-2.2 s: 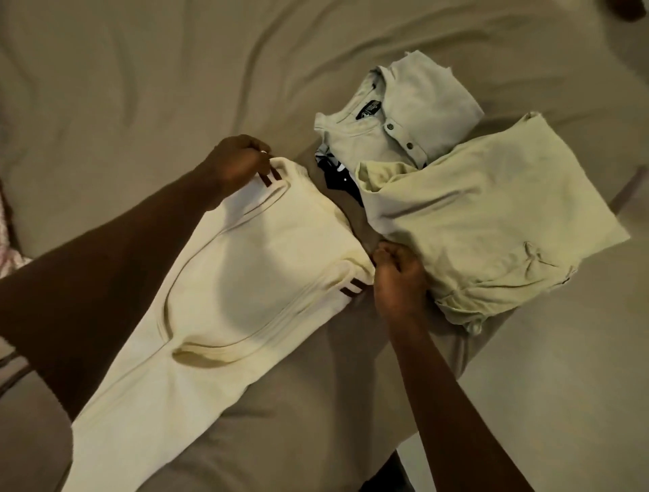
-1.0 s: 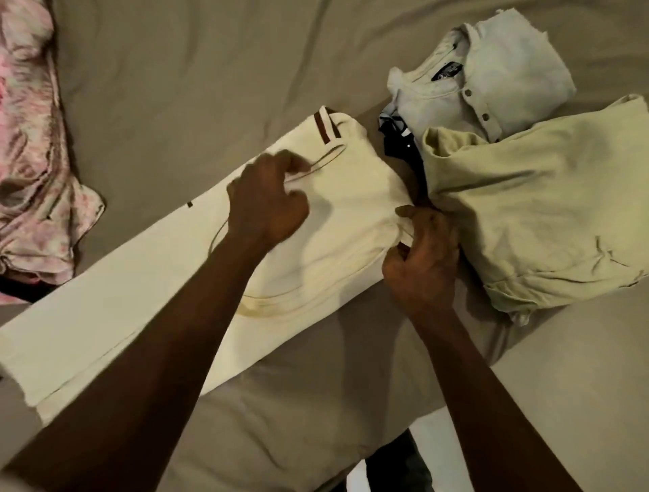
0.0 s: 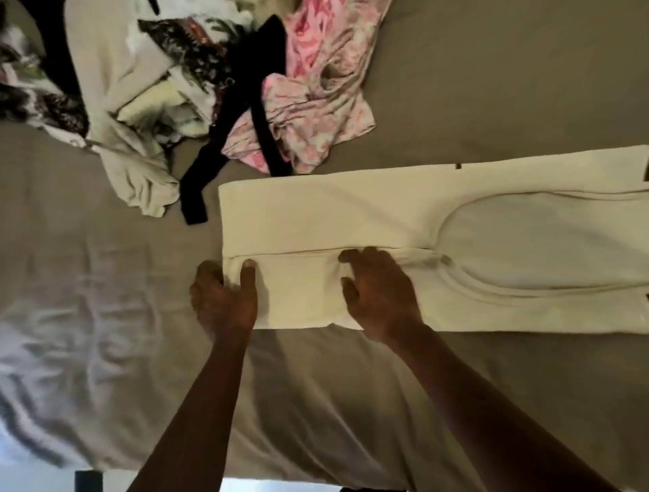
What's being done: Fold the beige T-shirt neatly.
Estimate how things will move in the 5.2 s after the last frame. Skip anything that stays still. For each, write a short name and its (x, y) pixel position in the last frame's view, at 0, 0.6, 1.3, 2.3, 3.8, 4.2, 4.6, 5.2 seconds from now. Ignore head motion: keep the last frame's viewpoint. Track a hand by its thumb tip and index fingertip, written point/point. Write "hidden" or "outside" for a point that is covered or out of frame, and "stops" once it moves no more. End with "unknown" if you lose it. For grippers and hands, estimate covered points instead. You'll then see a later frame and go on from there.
beige T-shirt with dark shoulder stripes: (436, 246) (430, 247) (495, 250) (489, 247) (490, 253) (495, 252) (554, 243) (565, 246)
left hand: (248, 262)/(214, 268) (227, 232)/(219, 233) (404, 267)/(391, 236) (328, 301)/(309, 302) (322, 293)/(303, 284) (372, 260)/(360, 219) (542, 224)/(496, 206) (534, 235)/(511, 192)
right hand: (344, 281)/(341, 258) (390, 256)/(391, 241) (390, 219)/(393, 234) (408, 239)/(426, 201) (395, 275)/(415, 225) (402, 260)/(393, 252) (550, 224)/(508, 231) (560, 260)/(563, 254)

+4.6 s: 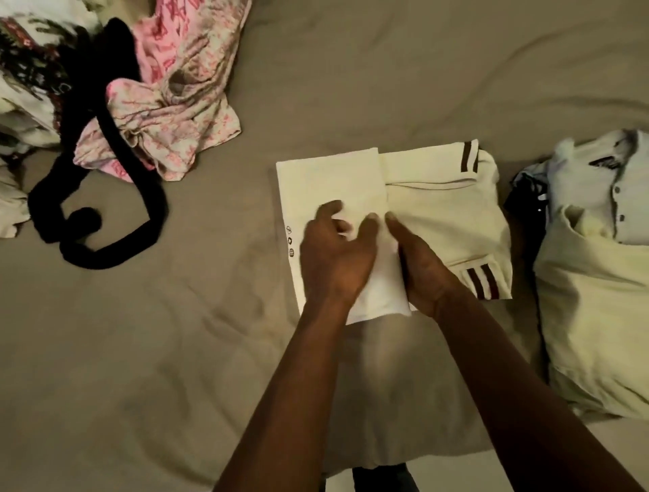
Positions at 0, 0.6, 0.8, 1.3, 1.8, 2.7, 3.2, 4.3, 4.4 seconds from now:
beige T-shirt with dark shoulder stripes: (390, 231) (420, 229) (467, 209) (475, 224) (457, 239) (437, 236) (404, 234) (370, 262) (370, 264)
left hand: (373, 216)/(343, 201) (356, 226)/(337, 189) (472, 225)/(446, 164) (472, 316)/(474, 253) (392, 261)/(376, 259) (435, 240)/(430, 220) (404, 276)/(436, 211) (319, 291)/(292, 277) (320, 293)/(308, 271)
right hand: (386, 215)/(362, 223) (403, 246)/(406, 240) (471, 235)/(460, 236) (475, 247)/(479, 242) (391, 152)/(403, 143) (460, 223)/(471, 206) (514, 208)/(462, 208) (415, 235)/(437, 209) (423, 245)/(430, 214)

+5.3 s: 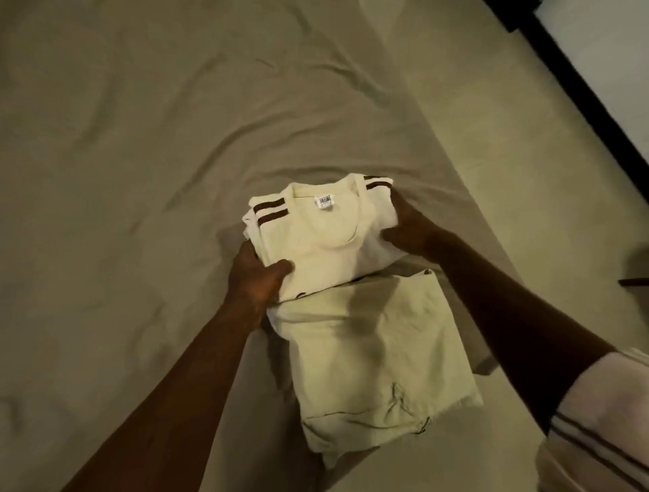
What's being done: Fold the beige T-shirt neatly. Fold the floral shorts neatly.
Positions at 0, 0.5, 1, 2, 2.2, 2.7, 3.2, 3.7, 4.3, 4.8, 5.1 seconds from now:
beige T-shirt with dark shoulder stripes: (324, 238) (201, 284) stops
left hand: (296, 263)/(275, 242) (2, 385)/outside outside unknown
right hand: (383, 240)/(378, 197) (150, 297)/(136, 255) outside unknown

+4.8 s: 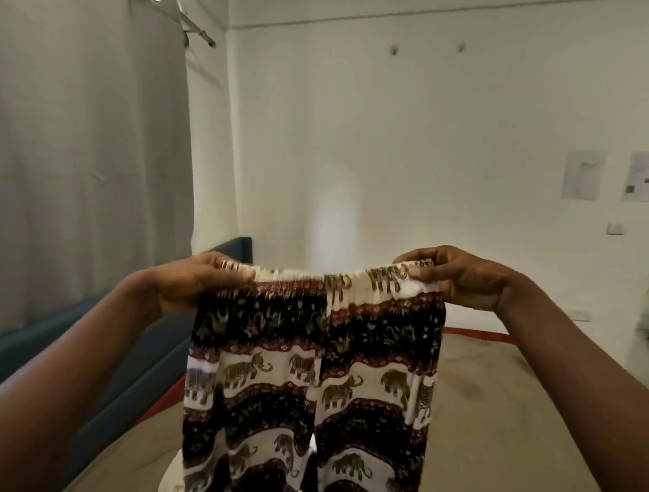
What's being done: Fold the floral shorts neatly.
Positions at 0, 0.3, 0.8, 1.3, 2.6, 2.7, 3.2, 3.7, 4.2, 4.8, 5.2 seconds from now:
elephant-print patterned pants: (312, 385) (330, 412) outside outside outside outside outside (262, 371) (256, 398) (166, 400) (208, 419)
left hand: (256, 282)/(256, 300) (307, 303)/(306, 316) (341, 416)/(358, 394) (348, 463)/(345, 440) outside outside (301, 482)/(310, 485) (196, 307)/(207, 315) (159, 354)/(174, 360) (94, 365)/(108, 362) (118, 447)/(124, 442)
right hand: (410, 278)/(393, 269) (359, 317)/(362, 310) (348, 399)/(350, 377) (375, 414)/(360, 395) (373, 315)/(370, 359) (383, 315)/(379, 358) (411, 306)/(411, 351) (382, 296)/(391, 309) (373, 334)/(371, 316) (279, 311)/(274, 297) (341, 445)/(329, 419)

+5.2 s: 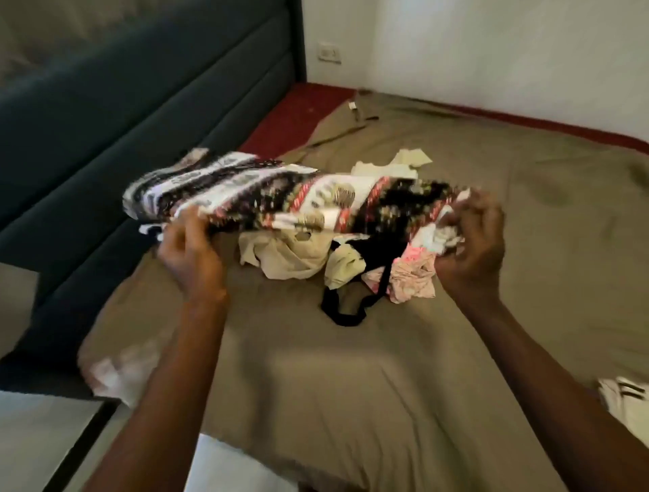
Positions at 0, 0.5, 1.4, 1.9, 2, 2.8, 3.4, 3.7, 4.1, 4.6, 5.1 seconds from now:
elephant-print patterned pants: (289, 201) (347, 334) (359, 353) (326, 321) (323, 319) (293, 320) (305, 319) (300, 315) (289, 324) (293, 329) (301, 320)
left hand: (194, 219)/(200, 213) (340, 393)/(336, 394) (321, 391)/(320, 392) (268, 330)/(255, 318) (266, 322)/(258, 312) (204, 319)/(204, 319) (260, 280)/(240, 280) (236, 281)/(235, 281) (191, 325)/(193, 323) (199, 314)/(193, 319) (200, 316)/(194, 320)
right hand: (455, 248)/(447, 219) (475, 419)/(459, 396) (423, 407)/(418, 404) (280, 328)/(273, 326) (275, 313)/(270, 309) (257, 250)/(257, 247) (279, 244)/(287, 238) (276, 237)/(278, 236) (249, 256)/(250, 257) (247, 254)/(249, 253) (246, 337)/(248, 336)

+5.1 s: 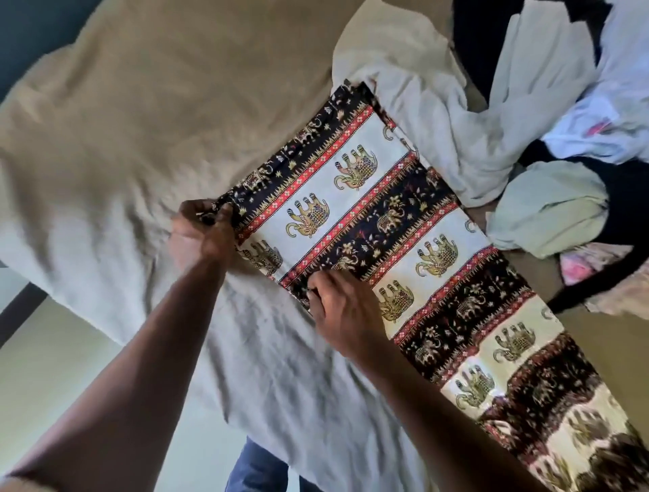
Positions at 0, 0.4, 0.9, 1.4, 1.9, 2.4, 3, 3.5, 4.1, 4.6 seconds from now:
elephant-print patterned pants: (431, 294) (397, 294) (410, 295) (451, 348) (458, 342) (464, 332) (481, 330) (461, 330) (519, 397) (541, 410)
left hand: (221, 201)/(207, 202) (237, 205)/(215, 207) (245, 202)/(224, 204) (315, 272)/(314, 257) (346, 339)/(359, 303) (365, 329)/(369, 301) (333, 296)/(321, 239) (331, 286)/(314, 243) (428, 389)/(459, 321) (465, 380)/(453, 356)
right hand: (311, 284)/(315, 281) (332, 162)/(329, 127) (334, 118)/(314, 109) (426, 173)/(420, 153) (394, 209)/(408, 205) (486, 213)/(492, 210) (323, 360)/(331, 331) (398, 238)/(398, 209) (511, 249)/(508, 248) (507, 331)/(541, 315)

